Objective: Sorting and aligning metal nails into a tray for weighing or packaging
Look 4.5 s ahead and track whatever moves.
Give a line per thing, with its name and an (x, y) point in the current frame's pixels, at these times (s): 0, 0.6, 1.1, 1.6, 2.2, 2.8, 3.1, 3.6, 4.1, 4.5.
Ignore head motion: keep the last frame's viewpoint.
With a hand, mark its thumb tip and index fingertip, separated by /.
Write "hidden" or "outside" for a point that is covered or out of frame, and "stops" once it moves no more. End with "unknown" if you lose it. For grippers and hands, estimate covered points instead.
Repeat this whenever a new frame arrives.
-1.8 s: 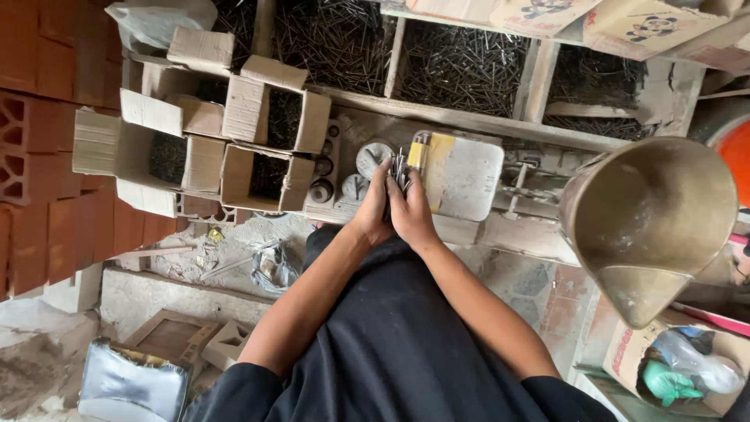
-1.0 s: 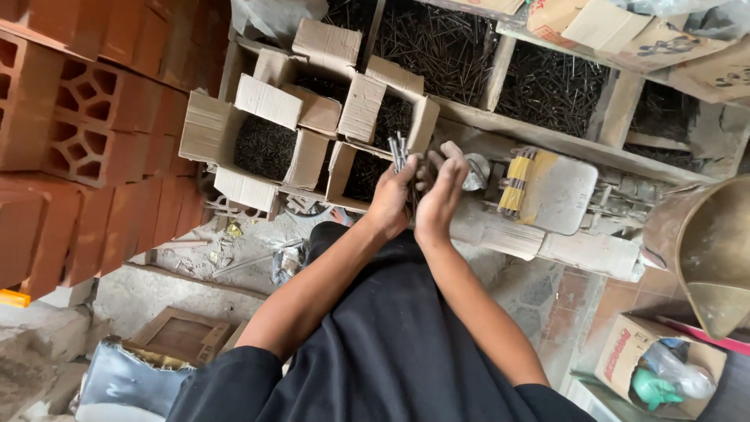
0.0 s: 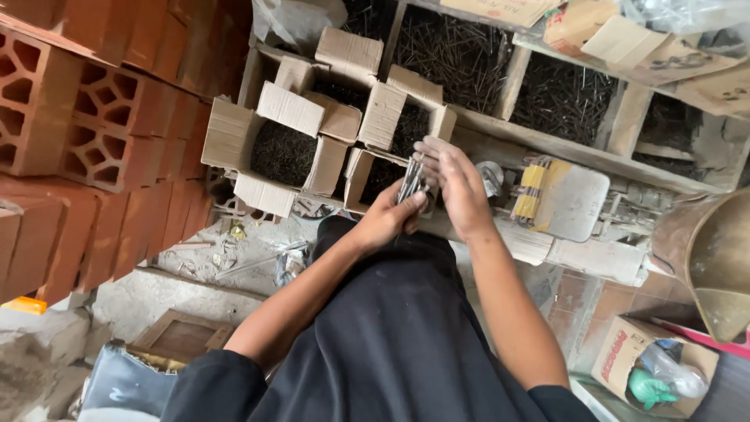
bundle of metal nails: (411, 184) (400, 225) (383, 206) (384, 209) (393, 209) (406, 202) (409, 200) (388, 202) (374, 203) (388, 203)
single metal nail: hidden hidden hidden (405, 204) (419, 199) (443, 195) (455, 192) (426, 198) hidden hidden
left hand: (424, 193)/(425, 195) (418, 240)/(418, 236) (409, 214)/(406, 208) (409, 221)/(404, 216) (421, 222)/(417, 215) (421, 195)/(434, 192) (426, 196)/(434, 194) (410, 197)/(411, 196) (391, 199)/(395, 192) (408, 205)/(410, 199)
right hand: (444, 154)/(428, 137) (413, 183)/(386, 185) (409, 199)/(405, 191) (411, 194)/(407, 191) (436, 175)/(428, 176) (473, 172)/(463, 170) (495, 167)/(484, 166) (442, 181)/(438, 167) (401, 131)/(395, 120) (391, 190)/(390, 173)

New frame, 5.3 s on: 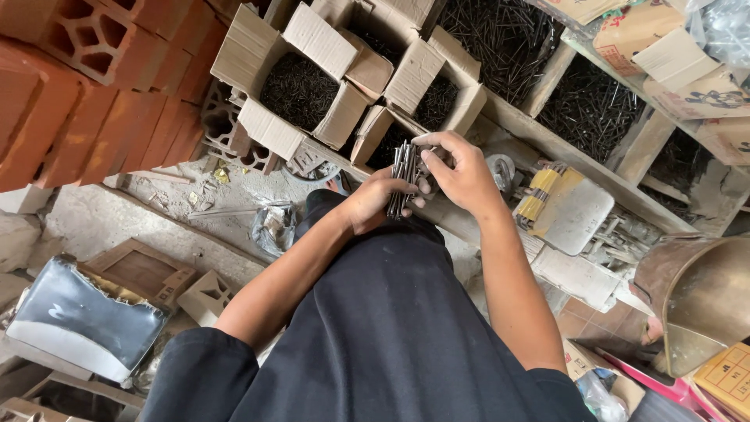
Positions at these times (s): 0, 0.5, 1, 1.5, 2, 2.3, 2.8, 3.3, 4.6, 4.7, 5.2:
bundle of metal nails: (403, 177) (402, 177) (397, 172) (397, 164) (402, 168) (402, 149) (400, 155) (388, 156) (389, 173) (387, 172) (374, 172)
single metal nail: hidden hidden hidden hidden hidden hidden hidden hidden (406, 151) (405, 148) (396, 139)
left hand: (417, 187)/(422, 179) (416, 175)/(424, 179) (410, 168)/(418, 173) (411, 163)/(413, 160) (401, 158)/(422, 162) (400, 140)/(418, 143) (413, 147)/(433, 133) (397, 155)/(422, 142) (400, 177)/(416, 163) (399, 177)/(413, 161) (373, 165)/(408, 163)
right hand: (424, 154)/(419, 139) (419, 162)/(420, 151) (442, 153)/(440, 140) (420, 127)/(413, 114) (422, 138)/(422, 123) (395, 186)/(419, 180) (406, 183)/(416, 178) (461, 144)/(456, 155) (416, 129)/(411, 116) (417, 124)/(412, 111) (409, 113)/(403, 100)

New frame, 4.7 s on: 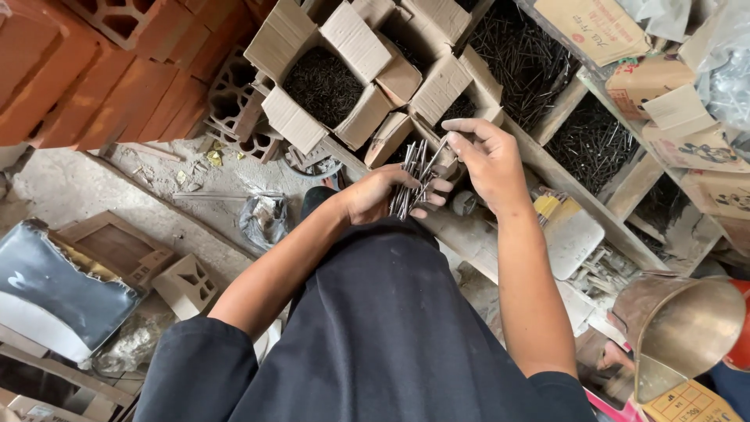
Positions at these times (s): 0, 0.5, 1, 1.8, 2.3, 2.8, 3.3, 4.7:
bundle of metal nails: (411, 179) (398, 178) (392, 178) (399, 193) (408, 177) (431, 151) (482, 174) (467, 161)
left hand: (423, 186)/(437, 172) (401, 171)/(432, 173) (395, 168)/(427, 171) (404, 206)/(426, 191) (420, 184)/(439, 170) (461, 152)/(463, 146) (512, 170)/(514, 167) (492, 158)/(495, 151)
right hand: (450, 137)/(446, 124) (444, 125)/(440, 112) (468, 92)/(462, 72) (433, 136)/(426, 130) (462, 105)/(454, 97) (431, 195)/(440, 181) (468, 206)/(472, 196) (476, 177)/(480, 175)

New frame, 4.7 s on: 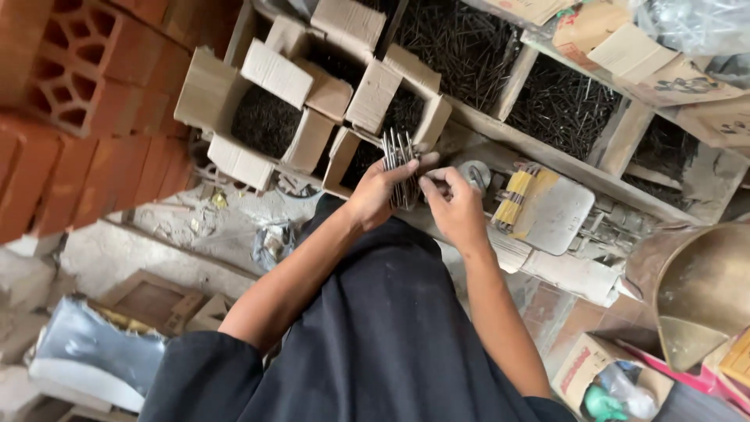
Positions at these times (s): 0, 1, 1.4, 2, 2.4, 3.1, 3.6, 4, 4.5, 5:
bundle of metal nails: (401, 168) (413, 162) (406, 162) (408, 173) (406, 175) (397, 175) (401, 182) (410, 190) (415, 183) (415, 185)
left hand: (421, 159)/(428, 151) (432, 150)/(437, 135) (425, 150)/(431, 134) (426, 163)/(433, 147) (422, 166)/(432, 148) (410, 165)/(423, 143) (417, 170)/(436, 154) (432, 184)/(449, 175) (440, 177)/(450, 168) (440, 179)/(450, 173)
right hand: (420, 179)/(427, 175) (435, 185)/(430, 185) (508, 146)/(513, 123) (424, 191)/(426, 185) (437, 204)/(434, 194) (415, 202)/(411, 202) (465, 136)/(463, 121) (454, 150)/(450, 149) (438, 159)/(434, 158) (431, 157)/(429, 154)

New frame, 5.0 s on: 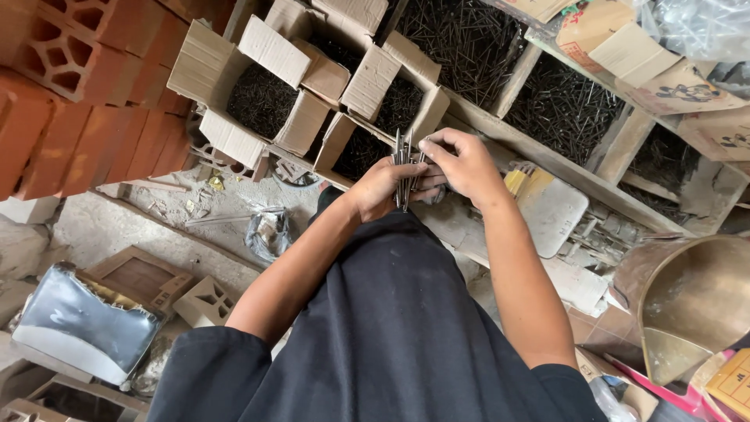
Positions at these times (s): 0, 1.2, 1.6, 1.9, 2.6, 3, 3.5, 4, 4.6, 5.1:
bundle of metal nails: (404, 171) (390, 161) (388, 153) (392, 155) (388, 157) (384, 155) (385, 156) (387, 160) (399, 174) (404, 188)
left hand: (430, 167)/(440, 161) (413, 148)/(430, 133) (407, 137)/(423, 119) (409, 141)/(424, 124) (408, 144)/(423, 124) (403, 140)/(418, 122) (404, 142)/(419, 124) (403, 145)/(422, 131) (423, 168)/(443, 158) (429, 188)/(451, 183)
right hand: (421, 143)/(420, 140) (450, 133)/(447, 142) (405, 182)/(402, 188) (419, 182)/(411, 182) (454, 144)/(452, 143) (430, 187)/(424, 190) (408, 178)/(405, 173) (413, 192)/(410, 183) (473, 119)/(488, 93) (429, 149)/(417, 150)

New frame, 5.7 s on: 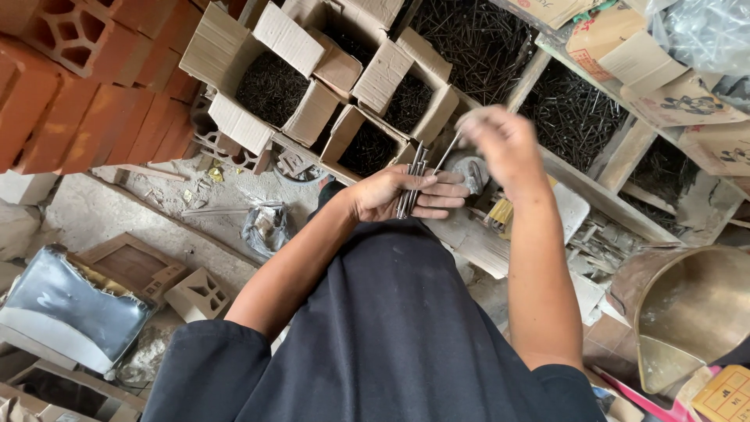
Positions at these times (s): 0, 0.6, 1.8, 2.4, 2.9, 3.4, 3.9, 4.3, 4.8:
left hand: (438, 180)/(462, 180) (445, 188)/(453, 196) (443, 186)/(459, 184) (443, 183)/(452, 177) (431, 189)/(457, 174) (426, 194)/(446, 180) (434, 194)/(446, 185) (434, 185)/(443, 180) (432, 183)/(443, 166)
right hand: (468, 119)/(458, 116) (434, 160)/(429, 155) (445, 160)/(437, 152) (428, 164)/(427, 155) (431, 156)/(427, 147) (423, 175)/(422, 165) (427, 179)/(427, 167) (418, 173)/(426, 172) (427, 168)/(428, 165)

